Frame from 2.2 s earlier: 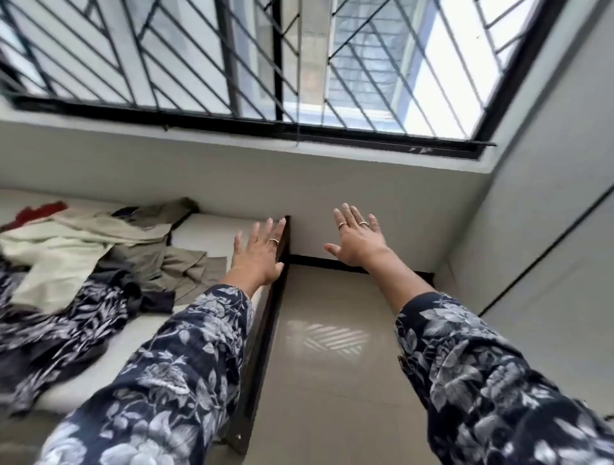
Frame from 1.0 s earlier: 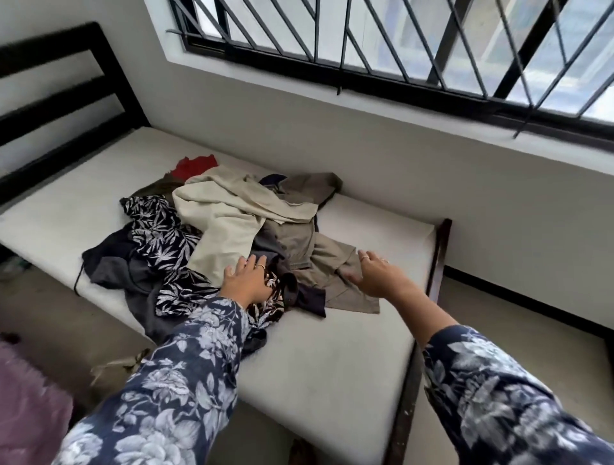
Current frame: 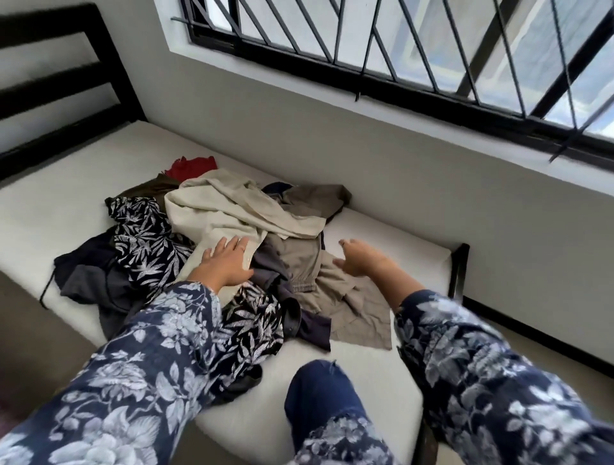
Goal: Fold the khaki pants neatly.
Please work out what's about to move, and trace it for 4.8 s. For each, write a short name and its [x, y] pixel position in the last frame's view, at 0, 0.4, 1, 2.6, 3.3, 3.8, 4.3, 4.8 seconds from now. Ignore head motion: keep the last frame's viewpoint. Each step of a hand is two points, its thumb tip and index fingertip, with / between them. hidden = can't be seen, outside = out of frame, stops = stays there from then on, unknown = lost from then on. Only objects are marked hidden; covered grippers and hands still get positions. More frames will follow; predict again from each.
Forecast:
khaki pants: [319, 270] [319, 270] [308, 265] hidden [345, 112] [355, 182] [349, 146] [363, 208]
dark gray shirt: [272, 271] [272, 271] [273, 271] [217, 190] [217, 190] [217, 190] [217, 190] hidden
left hand: [251, 270]/[244, 233] [265, 263]/[262, 236] [279, 284]/[292, 263] unknown
right hand: [333, 260]/[341, 243] [311, 275]/[309, 272] [310, 288]/[305, 281] unknown

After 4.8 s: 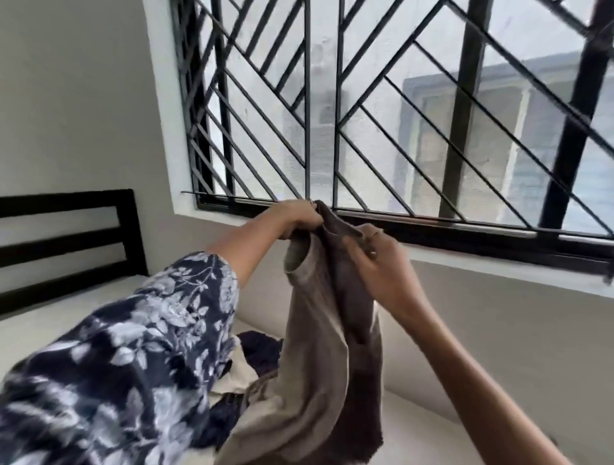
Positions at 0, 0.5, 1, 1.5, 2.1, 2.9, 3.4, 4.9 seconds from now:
khaki pants: [324, 355] [309, 380] [319, 317] [337, 276] [328, 244] [320, 115] [301, 125] hidden
left hand: [321, 235]/[322, 228] [325, 224]/[326, 228] [299, 170]/[308, 167] [310, 168]/[279, 147] [282, 123]/[292, 127] outside outside unknown
right hand: [345, 240]/[345, 247] [292, 258]/[318, 241] [368, 200]/[359, 171] [392, 137]/[388, 128] [389, 104]/[389, 131] outside outside unknown

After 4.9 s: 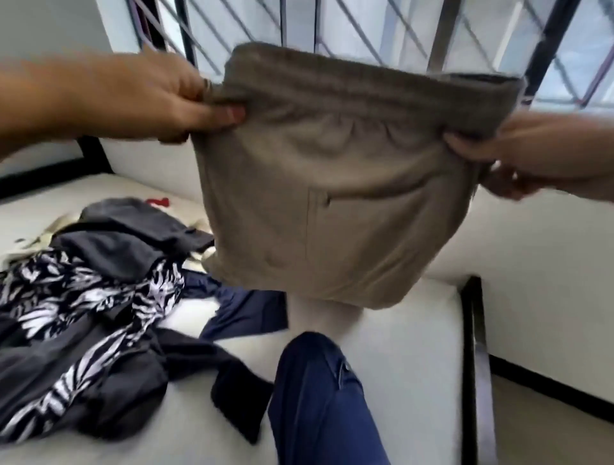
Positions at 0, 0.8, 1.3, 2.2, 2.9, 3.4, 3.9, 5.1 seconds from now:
khaki pants: hidden [311, 314] [312, 309] [323, 308] [315, 297] [318, 298] [317, 306] [322, 279]

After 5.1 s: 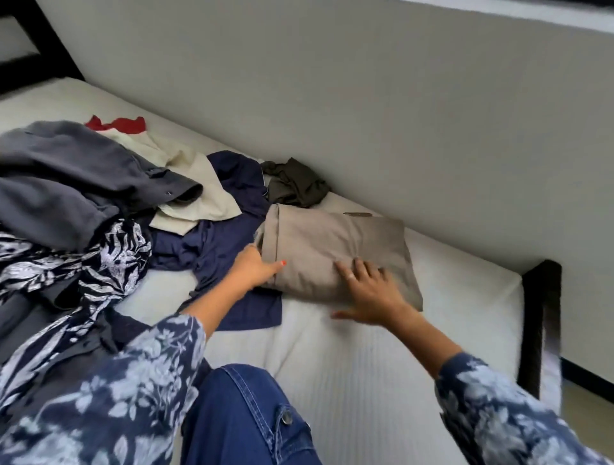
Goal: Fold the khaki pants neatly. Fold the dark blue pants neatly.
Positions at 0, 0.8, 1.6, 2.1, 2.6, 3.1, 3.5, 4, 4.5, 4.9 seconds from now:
khaki pants: [336, 254] [452, 222] hidden hidden hidden hidden hidden hidden hidden hidden
dark blue pants: [230, 235] [230, 235] [230, 235] [230, 235] [216, 233] [201, 147] [159, 100] outside [145, 148] [155, 165]
left hand: [286, 260]/[257, 248] [353, 189]/[351, 186] [271, 276]/[273, 280] [159, 294]/[158, 296] [205, 291]/[194, 278] [113, 94]/[130, 106] outside unknown
right hand: [332, 312]/[341, 260] [437, 208]/[414, 200] [379, 306]/[392, 300] [250, 331]/[253, 291] [235, 266]/[226, 262] [237, 101]/[241, 103] outside unknown

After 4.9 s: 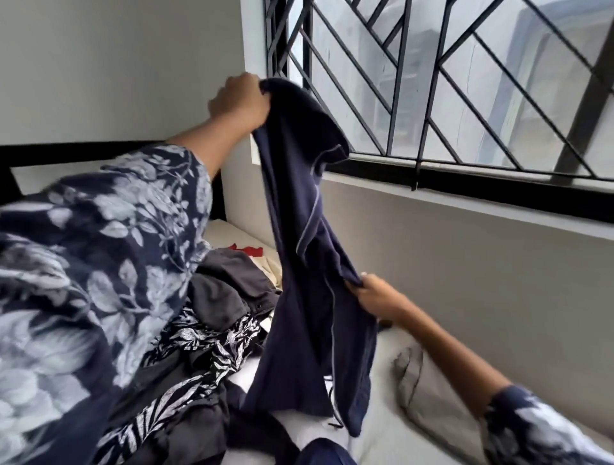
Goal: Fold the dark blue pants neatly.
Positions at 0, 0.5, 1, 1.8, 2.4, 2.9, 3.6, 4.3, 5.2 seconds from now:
dark blue pants: [312, 278] [334, 272] [336, 262] [303, 284] [285, 272] [300, 257] [325, 212] [315, 260] [292, 226]
left hand: [262, 89]/[254, 87] [307, 206]/[303, 237] [316, 215]/[306, 224] [301, 135]/[303, 129] [267, 118]/[251, 104] [260, 153]/[227, 127] [193, 12]/[209, 23] [307, 138]/[305, 144] [285, 28]/[289, 50]
right hand: [344, 282]/[348, 295] [355, 181]/[349, 180] [385, 157]/[375, 154] [312, 286]/[334, 250] [305, 285]/[318, 272] [403, 187]/[388, 166] [481, 28]/[482, 12] [335, 143]/[339, 139] [340, 115]/[316, 141]

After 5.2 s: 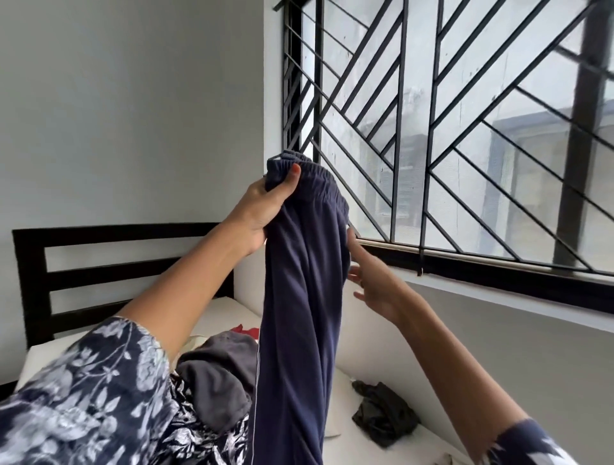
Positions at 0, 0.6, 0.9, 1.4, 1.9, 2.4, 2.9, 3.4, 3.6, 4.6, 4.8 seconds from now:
dark blue pants: [302, 316] [315, 304] [332, 294] [360, 330] [337, 333] [344, 283] outside outside outside outside outside
left hand: [304, 167]/[306, 178] [276, 144]/[274, 162] [288, 139]/[273, 163] [314, 218]/[314, 210] [303, 249]/[301, 233] [313, 257]/[310, 240] outside outside outside outside outside
right hand: [347, 227]/[326, 242] [345, 174]/[342, 171] [356, 157]/[361, 162] [386, 197]/[386, 208] [361, 236]/[360, 233] [390, 246]/[390, 240] outside outside outside outside outside

